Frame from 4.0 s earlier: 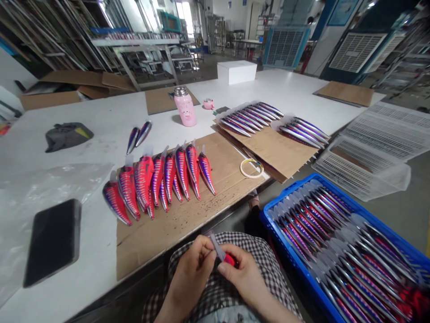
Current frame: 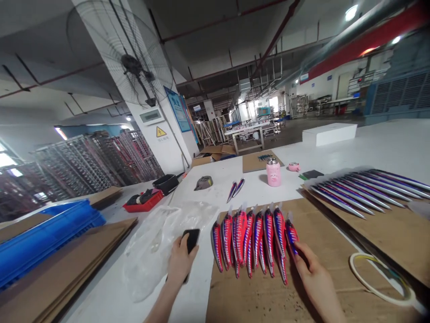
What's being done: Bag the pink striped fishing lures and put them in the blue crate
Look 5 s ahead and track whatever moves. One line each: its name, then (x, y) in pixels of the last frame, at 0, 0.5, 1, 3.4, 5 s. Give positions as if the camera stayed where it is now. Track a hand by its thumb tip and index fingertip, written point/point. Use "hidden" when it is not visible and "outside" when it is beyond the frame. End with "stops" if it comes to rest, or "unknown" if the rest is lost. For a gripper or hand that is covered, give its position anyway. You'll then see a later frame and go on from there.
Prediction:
pink striped fishing lure: (292, 239) (293, 239) (294, 243) outside outside
left hand: (191, 244)/(187, 234) (160, 252)/(159, 251) (156, 251)/(153, 246) outside outside
right hand: (298, 254)/(294, 244) (297, 254)/(293, 243) (293, 255)/(291, 242) outside outside

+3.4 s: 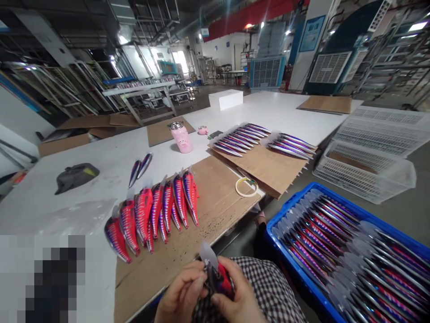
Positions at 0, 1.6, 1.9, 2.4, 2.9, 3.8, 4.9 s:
pink striped fishing lure: (216, 276) (215, 283) (214, 288) (216, 289) (218, 285) stops
left hand: (200, 280)/(203, 281) (197, 286)/(197, 289) (202, 277)/(202, 274) (201, 277)/(201, 271) (205, 281)/(203, 277) (202, 277)/(201, 273) (199, 275)/(199, 271)
right hand: (213, 301)/(217, 261) (213, 319)/(207, 272) outside/(204, 273) (210, 319)/(210, 271) (215, 309)/(210, 270) (215, 311)/(209, 272) (216, 309)/(207, 280)

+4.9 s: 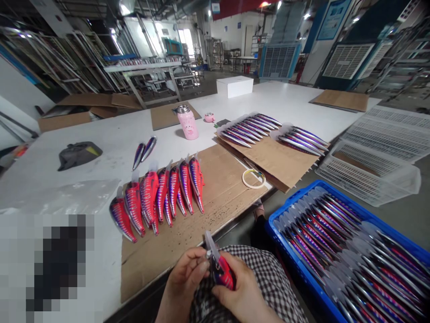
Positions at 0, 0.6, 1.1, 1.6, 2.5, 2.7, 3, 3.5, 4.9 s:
left hand: (206, 259)/(205, 255) (209, 261)/(205, 260) (207, 260)/(203, 257) (208, 261)/(205, 258) (205, 265)/(202, 265) (205, 264)/(203, 265) (204, 265)/(205, 265) (204, 264)/(205, 270) (206, 267)/(207, 271)
right hand: (220, 291)/(212, 264) (219, 294)/(212, 265) (218, 295)/(213, 260) (216, 298)/(213, 260) (213, 302)/(207, 269) (213, 305)/(209, 266) (214, 298)/(209, 267) stops

